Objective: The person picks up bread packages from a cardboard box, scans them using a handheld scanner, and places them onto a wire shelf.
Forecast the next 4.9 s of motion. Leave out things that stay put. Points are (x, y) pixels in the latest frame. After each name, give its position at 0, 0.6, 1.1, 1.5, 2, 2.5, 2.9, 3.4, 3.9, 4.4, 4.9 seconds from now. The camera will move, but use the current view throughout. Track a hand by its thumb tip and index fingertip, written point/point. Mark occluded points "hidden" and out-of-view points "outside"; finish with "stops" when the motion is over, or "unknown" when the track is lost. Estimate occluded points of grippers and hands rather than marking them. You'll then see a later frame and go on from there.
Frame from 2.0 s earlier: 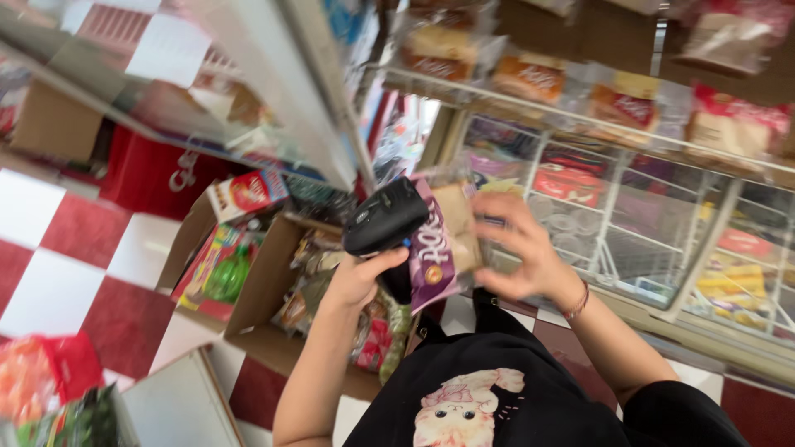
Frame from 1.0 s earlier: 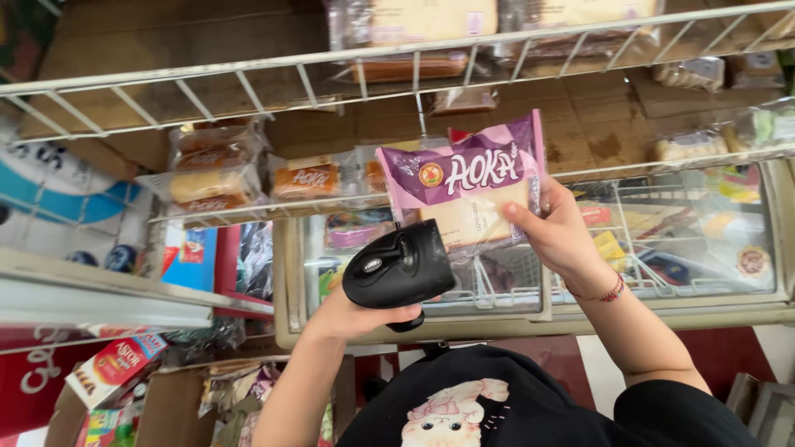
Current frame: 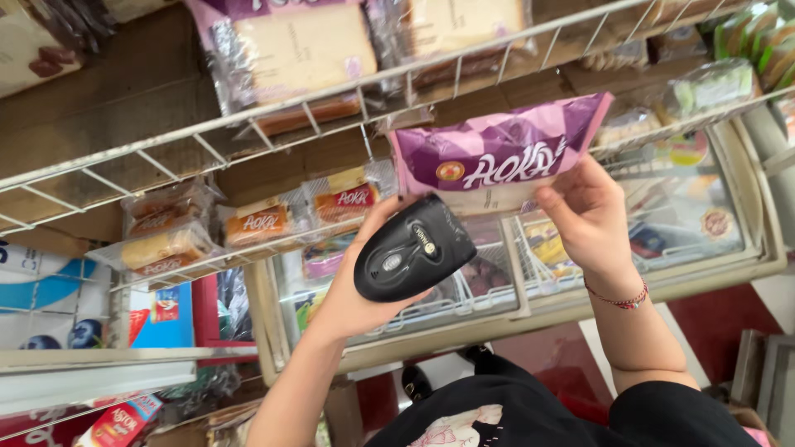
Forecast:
black handheld barcode scanner: (412, 250) (562, 50) (590, 53) (578, 54) (583, 82) (560, 126) (336, 271) (236, 444) (232, 413) (227, 416) (197, 426)
purple Aoka bread package: (497, 161) outside outside outside (633, 24) (555, 57) stops
purple Aoka bread package: hidden hidden hidden hidden hidden hidden hidden hidden (260, 383) (249, 391) (195, 408)
left hand: (432, 293)/(409, 201) (561, 107)/(576, 46) (585, 106)/(601, 37) (572, 110)/(566, 26) (571, 140)/(566, 91) (543, 182)/(538, 117) (353, 291)/(340, 283) (251, 442)/(242, 443) (243, 412)/(239, 414) (239, 412)/(238, 414) (217, 430)/(205, 422)
right hand: (539, 190)/(541, 162) (670, 15)/outside (671, 32)/outside (697, 44)/outside (691, 73)/(681, 56) (647, 138)/(656, 113) (408, 261)/(395, 252) (269, 391)/(261, 390) (265, 387)/(265, 377) (261, 389)/(264, 389) (227, 415)/(221, 413)

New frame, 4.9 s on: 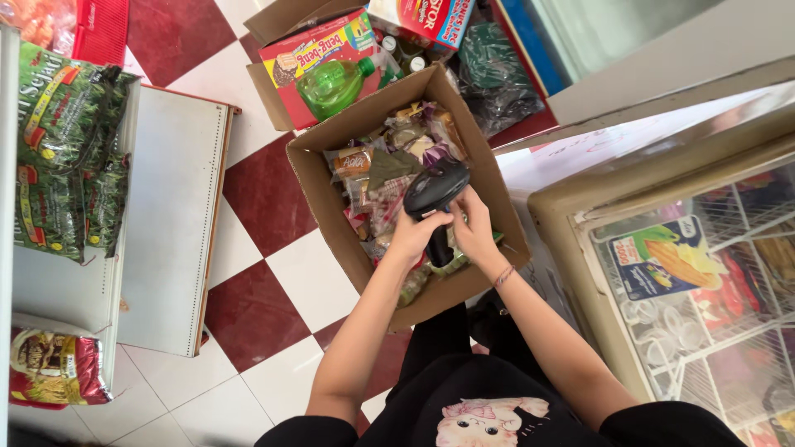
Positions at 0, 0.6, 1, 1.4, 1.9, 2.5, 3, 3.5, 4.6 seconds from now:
black handheld barcode scanner: (436, 189) (451, 235) (555, 292) (649, 330) (655, 329) (701, 381) (764, 427) outside outside
purple Aoka bread package: (445, 168) (524, 233) (641, 246) (700, 285) (750, 334) outside outside outside hidden
left hand: (449, 218)/(443, 193) (473, 276)/(474, 238) (559, 321)/(553, 300) (650, 369)/(650, 301) (653, 379)/(669, 329) (665, 430)/(695, 405) outside/(771, 433) outside unknown
right hand: (452, 206)/(450, 198) (545, 241)/(538, 207) (643, 270)/(664, 241) (670, 291)/(672, 283) (751, 410)/(756, 360) outside outside outside unknown

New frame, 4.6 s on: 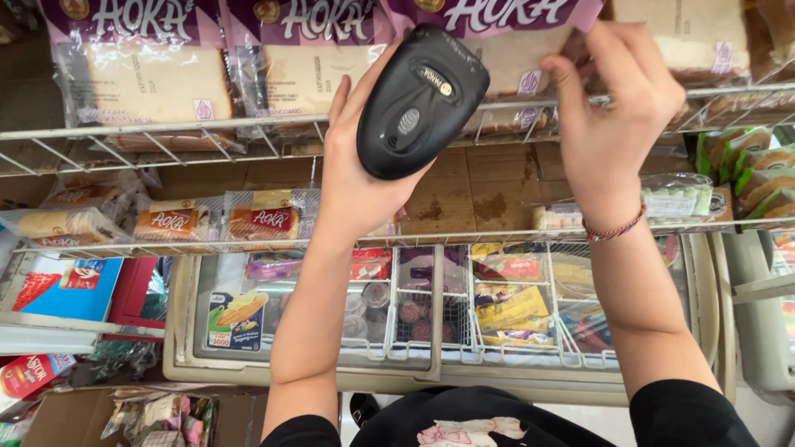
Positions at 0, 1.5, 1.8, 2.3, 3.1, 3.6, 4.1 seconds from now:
black handheld barcode scanner: (420, 103) (437, 108) (438, 124) (340, 264) (171, 440) (204, 403) (215, 401)
purple Aoka bread package: (503, 37) (489, 45) (488, 49) (508, 29) hidden hidden hidden
purple Aoka bread package: (143, 379) (143, 379) (143, 379) (143, 379) (143, 379) (143, 379) (165, 394)
left hand: (436, 148)/(414, 60) (441, 156)/(434, 126) (435, 173)/(426, 93) (362, 294)/(340, 254) (190, 435)/(187, 435) (214, 402)/(215, 403) (224, 398)/(227, 402)
right hand: (555, 61)/(575, 25) (560, 95)/(557, 69) (562, 103)/(559, 84) (419, 241)/(408, 227) (203, 393)/(198, 393) (184, 396)/(187, 385) (205, 385)/(206, 386)

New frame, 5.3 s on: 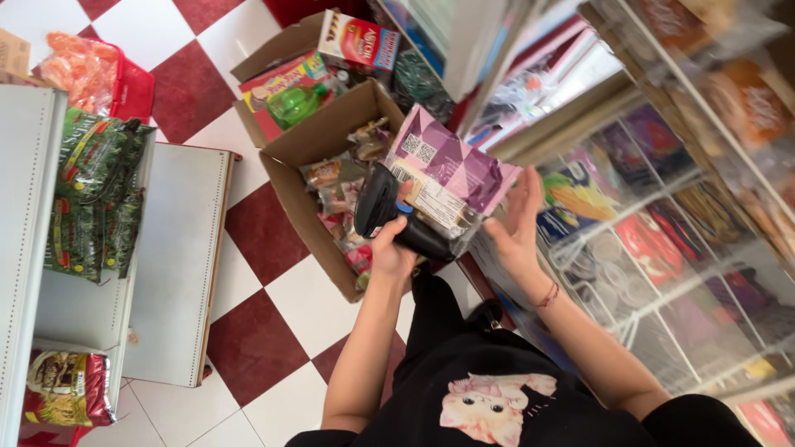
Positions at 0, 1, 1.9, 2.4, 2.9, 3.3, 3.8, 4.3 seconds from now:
black handheld barcode scanner: (380, 205) (621, 280) (630, 290) (652, 306) outside outside outside outside
purple Aoka bread package: (447, 180) (760, 281) outside outside hidden hidden hidden hidden
left hand: (404, 223)/(399, 187) (630, 311)/(623, 295) (625, 342)/(646, 309) (647, 361)/(682, 316) outside unknown
right hand: (477, 224)/(517, 178) (685, 296)/(705, 266) (740, 368)/(757, 321) (734, 373)/(756, 332) outside unknown

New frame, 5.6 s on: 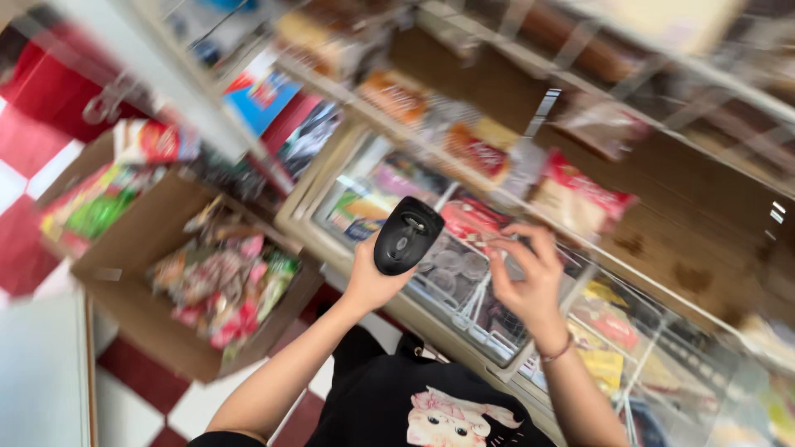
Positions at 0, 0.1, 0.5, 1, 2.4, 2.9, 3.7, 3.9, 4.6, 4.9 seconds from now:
black handheld barcode scanner: (407, 236) (359, 252) (244, 286) (235, 261) (201, 272) (230, 285) (252, 300) (254, 297) (307, 300) (324, 290)
purple Aoka bread package: hidden hidden (215, 226) (215, 226) (224, 237) (251, 255) (306, 279) (330, 279) (377, 239) (367, 241)
left hand: (415, 261)/(408, 238) (370, 272)/(362, 256) (258, 296)/(250, 289) (249, 260)/(247, 264) (222, 277)/(219, 260) (253, 302)/(240, 277) (280, 322)/(270, 290) (283, 319)/(272, 284) (326, 312)/(313, 300) (344, 308)/(321, 272)
right hand: (496, 252)/(494, 243) (432, 259)/(429, 251) (288, 288)/(284, 285) (276, 250)/(274, 249) (252, 250)/(254, 248) (263, 295)/(263, 288) (337, 277)/(344, 238) (363, 272)/(337, 264) (384, 257)/(386, 239) (384, 258)/(387, 245)

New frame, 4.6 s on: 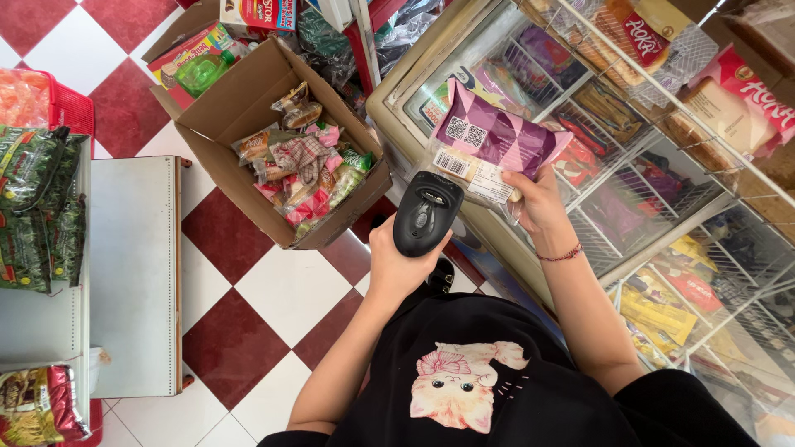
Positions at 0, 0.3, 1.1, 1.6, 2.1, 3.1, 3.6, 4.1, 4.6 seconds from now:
black handheld barcode scanner: (426, 214) (451, 204) (458, 193) (485, 193) (756, 191) outside outside outside (666, 180)
purple Aoka bread package: (493, 149) (490, 149) (535, 194) (576, 202) outside outside outside outside outside
left hand: (448, 231)/(432, 215) (475, 229)/(448, 182) (473, 237)/(495, 193) (484, 244)/(505, 204) (733, 266)/outside outside outside outside (637, 217)/(682, 146)
right hand: (505, 172)/(507, 150) (501, 173)/(506, 158) (544, 233)/(603, 168) (569, 264)/(637, 186) outside outside outside outside outside

